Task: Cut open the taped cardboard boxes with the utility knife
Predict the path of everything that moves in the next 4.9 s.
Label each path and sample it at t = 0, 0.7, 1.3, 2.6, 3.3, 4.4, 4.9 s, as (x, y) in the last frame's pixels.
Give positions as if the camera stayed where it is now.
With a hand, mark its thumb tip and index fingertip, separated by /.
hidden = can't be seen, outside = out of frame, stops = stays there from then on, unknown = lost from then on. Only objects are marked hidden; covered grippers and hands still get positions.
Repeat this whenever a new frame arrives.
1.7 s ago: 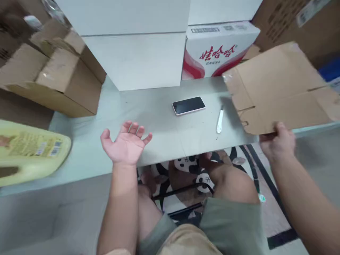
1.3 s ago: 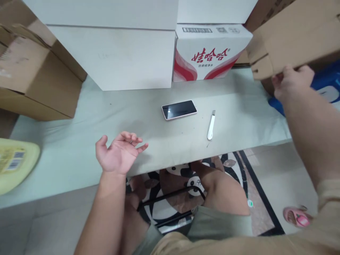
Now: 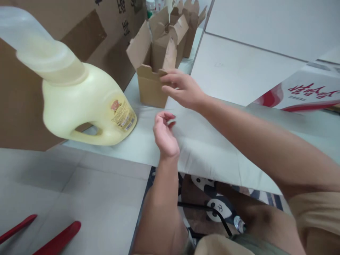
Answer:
small taped cardboard box: (155, 71) (210, 144) (219, 150) (220, 145) (220, 148) (220, 115) (229, 133)
left hand: (157, 117)/(169, 119) (209, 117)/(216, 111) (225, 115)/(221, 111) (228, 125)/(230, 122) (237, 133)/(239, 127) unknown
right hand: (160, 89)/(156, 86) (286, 166)/(300, 154) (319, 185)/(315, 181) (307, 178)/(284, 160) (306, 180)/(286, 173) (285, 179)/(273, 148) (297, 173)/(283, 148)

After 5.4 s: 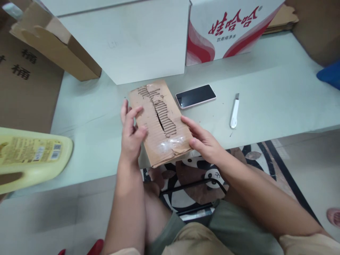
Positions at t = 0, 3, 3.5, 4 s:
white utility knife: (235, 111) (219, 147) hidden hidden
left hand: (141, 127)/(137, 107) (147, 123)/(145, 110) (149, 121)/(144, 109) (151, 127)/(139, 107)
right hand: (187, 141)/(177, 119) (216, 147)/(214, 156) unknown

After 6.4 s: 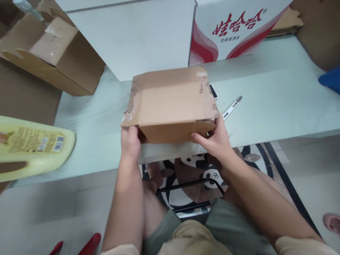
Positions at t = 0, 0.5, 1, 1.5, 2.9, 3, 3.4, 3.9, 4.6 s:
small taped cardboard box: (171, 105) (179, 110) (169, 126) (157, 113) (274, 23) stops
small taped cardboard box: (59, 57) (59, 57) (59, 57) (59, 57) (59, 57) (59, 57) (59, 57) (60, 64) (139, 144)
right hand: (190, 134)/(201, 109) (219, 113)/(212, 111) (221, 119)/(215, 120) (208, 114)/(208, 114) unknown

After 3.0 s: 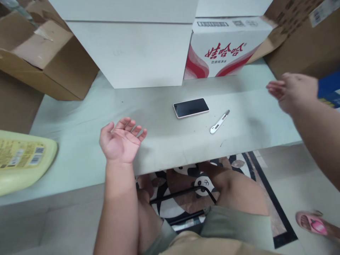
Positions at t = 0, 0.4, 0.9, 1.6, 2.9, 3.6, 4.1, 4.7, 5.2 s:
small taped cardboard box: (50, 60) (50, 60) (49, 68) (136, 156) (168, 135) (167, 134) (168, 134) (170, 134) (163, 134)
left hand: (111, 121)/(124, 120) (81, 133)/(94, 132) (47, 142)/(57, 143) (34, 145)/(60, 131) (136, 122)/(129, 110) (134, 126)/(129, 109) (136, 126)/(130, 110) (137, 125)/(139, 115) (126, 123)/(131, 117)

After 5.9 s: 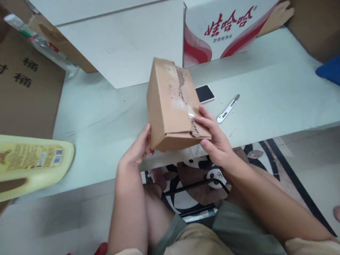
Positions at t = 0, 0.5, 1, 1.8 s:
small taped cardboard box: (174, 106) (157, 131) (158, 132) (161, 131)
left hand: (152, 122)/(163, 139) (128, 126)/(120, 107) (140, 129)/(130, 107) (141, 127)/(130, 110)
right hand: (198, 143)/(191, 120) (189, 152)/(178, 145) (189, 150)/(179, 147) (220, 116)/(222, 112)

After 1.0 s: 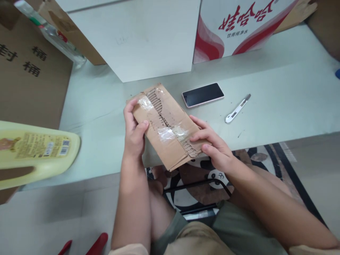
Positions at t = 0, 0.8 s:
right hand: (200, 148)/(188, 144) (230, 115)/(231, 111)

